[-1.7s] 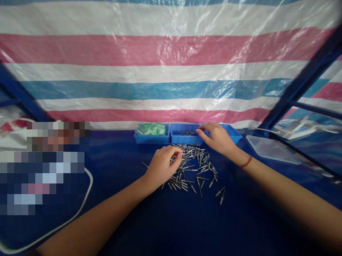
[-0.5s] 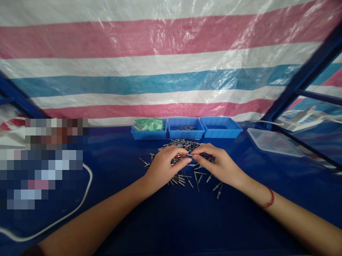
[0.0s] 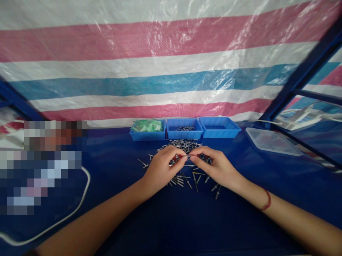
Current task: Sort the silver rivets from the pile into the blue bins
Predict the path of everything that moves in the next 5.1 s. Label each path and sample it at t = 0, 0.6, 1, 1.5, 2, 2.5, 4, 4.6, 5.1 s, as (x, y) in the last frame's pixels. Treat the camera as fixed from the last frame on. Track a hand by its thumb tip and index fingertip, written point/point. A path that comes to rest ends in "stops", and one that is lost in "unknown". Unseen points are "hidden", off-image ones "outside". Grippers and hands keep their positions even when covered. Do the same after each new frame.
silver rivet: hidden hidden hidden hidden hidden (190, 157) (191, 144) hidden hidden
left hand: (184, 158)/(185, 158) (184, 159)/(188, 161) (181, 157)/(185, 149) (187, 162)/(189, 162) (199, 157)/(196, 159) (190, 160)/(189, 157) (176, 145)/(179, 142) (179, 162)/(178, 160) (179, 162)/(174, 164)
right hand: (192, 158)/(189, 158) (192, 163)/(189, 160) (193, 126)/(193, 127) (209, 138)/(206, 138) (207, 141)/(204, 143) (195, 160)/(191, 162) (194, 145)/(197, 150) (197, 149)/(194, 144) (191, 161)/(186, 154)

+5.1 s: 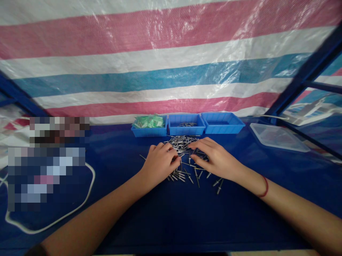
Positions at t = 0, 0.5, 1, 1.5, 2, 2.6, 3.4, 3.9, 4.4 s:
silver rivet: hidden hidden (188, 154) (189, 152) (188, 152) (185, 124) hidden hidden hidden
left hand: (180, 158)/(176, 160) (176, 154)/(175, 155) (186, 158)/(186, 160) (188, 156)/(188, 158) (186, 154)/(186, 153) (173, 154)/(177, 154) (181, 153)/(179, 155) (188, 154)/(189, 155) (189, 155)/(192, 155)
right hand: (193, 156)/(188, 150) (191, 159)/(188, 157) (188, 155)/(188, 159) (192, 155)/(185, 152) (191, 156)/(186, 156) (189, 127)/(188, 122) (194, 149)/(190, 147) (191, 153)/(190, 154) (193, 153)/(187, 152)

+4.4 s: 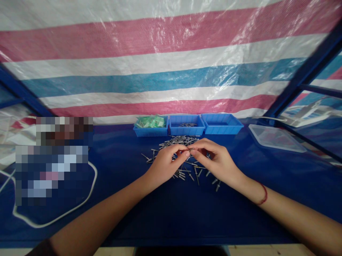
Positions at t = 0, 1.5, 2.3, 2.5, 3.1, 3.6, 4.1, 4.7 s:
silver rivet: hidden hidden hidden (192, 149) (189, 152) (190, 150) (188, 137) hidden
left hand: (189, 153)/(192, 153) (178, 148)/(183, 146) (194, 144)/(192, 145) (189, 150)/(190, 152) (190, 156)/(191, 157) (187, 154)/(188, 153) (182, 148)/(181, 141) (177, 151)/(180, 151)
right hand: (193, 151)/(188, 150) (202, 140)/(199, 141) (200, 144)/(198, 148) (194, 145)/(193, 153) (190, 155)/(190, 154) (194, 152)/(192, 151) (194, 139)/(191, 143) (195, 127)/(192, 127)

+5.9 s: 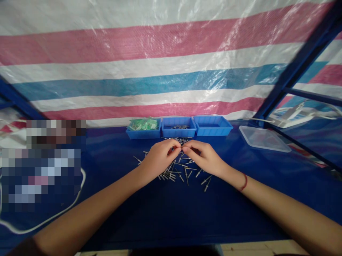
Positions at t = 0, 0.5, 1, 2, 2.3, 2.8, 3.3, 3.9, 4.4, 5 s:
silver rivet: (182, 147) (176, 153) (177, 151) hidden hidden hidden hidden hidden hidden hidden
left hand: (180, 149)/(181, 151) (174, 154)/(176, 152) (174, 154)/(175, 152) (166, 152)/(170, 150) (167, 154)/(171, 153) (184, 142)/(186, 143) (181, 145)/(181, 149) (181, 152)/(181, 152) (179, 158)/(179, 160) (176, 156)/(178, 155)
right hand: (184, 148)/(183, 154) (176, 156)/(174, 159) (178, 154)/(177, 150) (170, 118)/(171, 123) (195, 127)/(194, 129) (202, 134)/(199, 137) (202, 137)/(198, 140) (183, 152)/(182, 151) (181, 156)/(179, 156) (183, 154)/(179, 153)

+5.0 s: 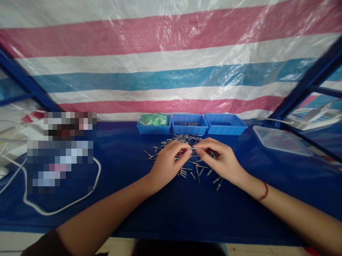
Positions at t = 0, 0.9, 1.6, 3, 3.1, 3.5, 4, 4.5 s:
silver rivet: (192, 149) (180, 120) hidden hidden hidden hidden hidden hidden
silver rivet: hidden hidden hidden (186, 151) (185, 152) (185, 153) (185, 153) (183, 116)
left hand: (189, 152)/(191, 151) (186, 152)/(188, 148) (198, 143)/(198, 146) (185, 155)/(185, 156) (186, 157)/(185, 156) (184, 156)/(183, 157) (183, 156)/(183, 157) (182, 158)/(183, 162)
right hand: (198, 151)/(193, 149) (185, 119)/(184, 122) (219, 132)/(214, 135) (187, 154)/(186, 151) (187, 156)/(186, 153) (190, 155)/(185, 152) (188, 156)/(184, 159) (185, 116)/(185, 120)

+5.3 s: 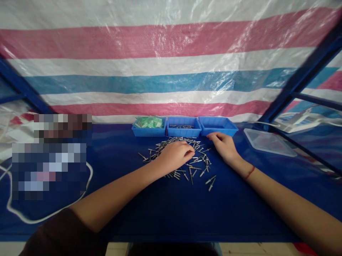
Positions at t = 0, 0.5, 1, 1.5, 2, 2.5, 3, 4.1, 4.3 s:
left hand: (193, 152)/(193, 155) (192, 148)/(190, 150) (189, 146)/(189, 149) (193, 149)/(191, 151) (189, 148)/(192, 149) (189, 147)/(189, 150) (191, 147)/(192, 146) (187, 155)/(189, 153) (184, 157)/(186, 153)
right hand: (210, 134)/(206, 137) (209, 135)/(206, 138) (209, 137)/(204, 140) (207, 138)/(203, 141) (206, 138)/(202, 141) (206, 138)/(202, 141) (207, 138)/(202, 141) (189, 156)/(189, 162) (187, 159)/(187, 165)

